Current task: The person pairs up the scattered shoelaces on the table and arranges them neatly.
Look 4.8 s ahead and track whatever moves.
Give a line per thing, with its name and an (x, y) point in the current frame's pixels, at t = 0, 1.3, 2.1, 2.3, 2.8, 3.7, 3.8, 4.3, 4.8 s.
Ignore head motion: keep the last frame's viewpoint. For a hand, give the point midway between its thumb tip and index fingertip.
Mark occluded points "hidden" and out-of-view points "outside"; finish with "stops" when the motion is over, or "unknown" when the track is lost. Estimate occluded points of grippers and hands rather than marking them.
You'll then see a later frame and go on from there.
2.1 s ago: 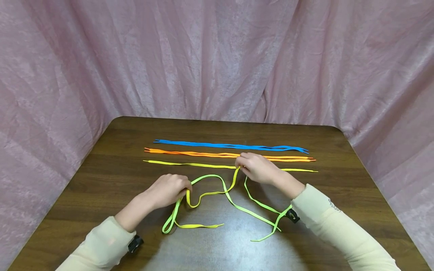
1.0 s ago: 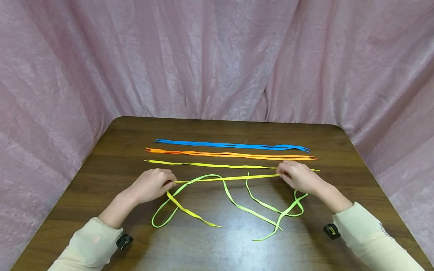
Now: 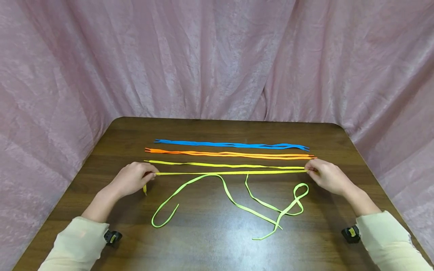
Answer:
yellow shoelace: (229, 173) (230, 170) (229, 166) (229, 167) (229, 167) (229, 167) (229, 167) (221, 167) (221, 167)
left hand: (156, 175) (142, 167) (145, 162) (146, 162) (146, 162) (146, 163) (146, 164) (147, 167) (157, 170)
right hand: (304, 172) (315, 171) (312, 168) (312, 169) (310, 169) (309, 168) (309, 168) (302, 168) (290, 171)

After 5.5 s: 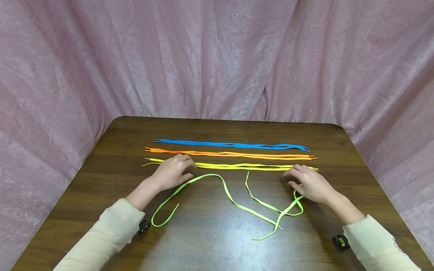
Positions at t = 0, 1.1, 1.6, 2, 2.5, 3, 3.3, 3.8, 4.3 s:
neon green shoelace: (300, 205) (300, 205) (279, 210) (272, 207) (273, 208) (282, 208) (279, 198) (263, 182) (255, 179)
left hand: (192, 172) (241, 181) (245, 187) (244, 185) (243, 185) (236, 179) (228, 175) (206, 170) (185, 165)
right hand: (284, 179) (279, 200) (276, 211) (275, 217) (275, 211) (282, 193) (288, 186) (298, 183) (306, 179)

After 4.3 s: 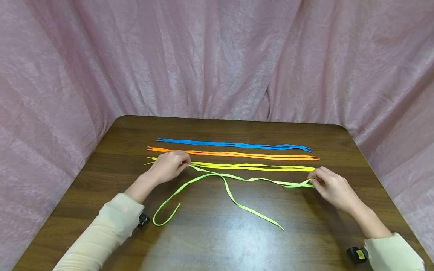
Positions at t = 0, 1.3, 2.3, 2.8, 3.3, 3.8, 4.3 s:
neon green shoelace: (258, 179) (240, 172) (236, 173) (233, 172) (232, 175) stops
left hand: (187, 165) (152, 164) (144, 165) (142, 167) (142, 170) stops
right hand: (308, 180) (315, 176) (318, 179) (318, 177) (318, 180) stops

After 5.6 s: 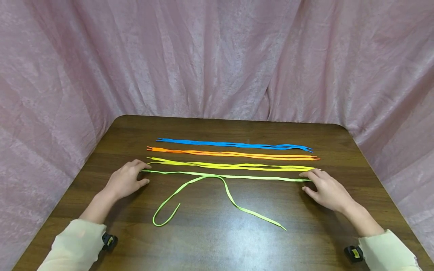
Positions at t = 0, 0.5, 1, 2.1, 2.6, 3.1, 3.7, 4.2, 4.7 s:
neon green shoelace: (205, 177) (205, 177) (205, 177) (207, 179) (215, 182) (221, 185) (225, 183) (228, 180) (231, 178)
left hand: (148, 174) (162, 181) (168, 191) (155, 207) (153, 193) (149, 187) (142, 182) (137, 177) (141, 173)
right hand: (298, 182) (279, 194) (264, 213) (274, 198) (284, 188) (294, 184) (308, 180) (315, 180) (319, 182)

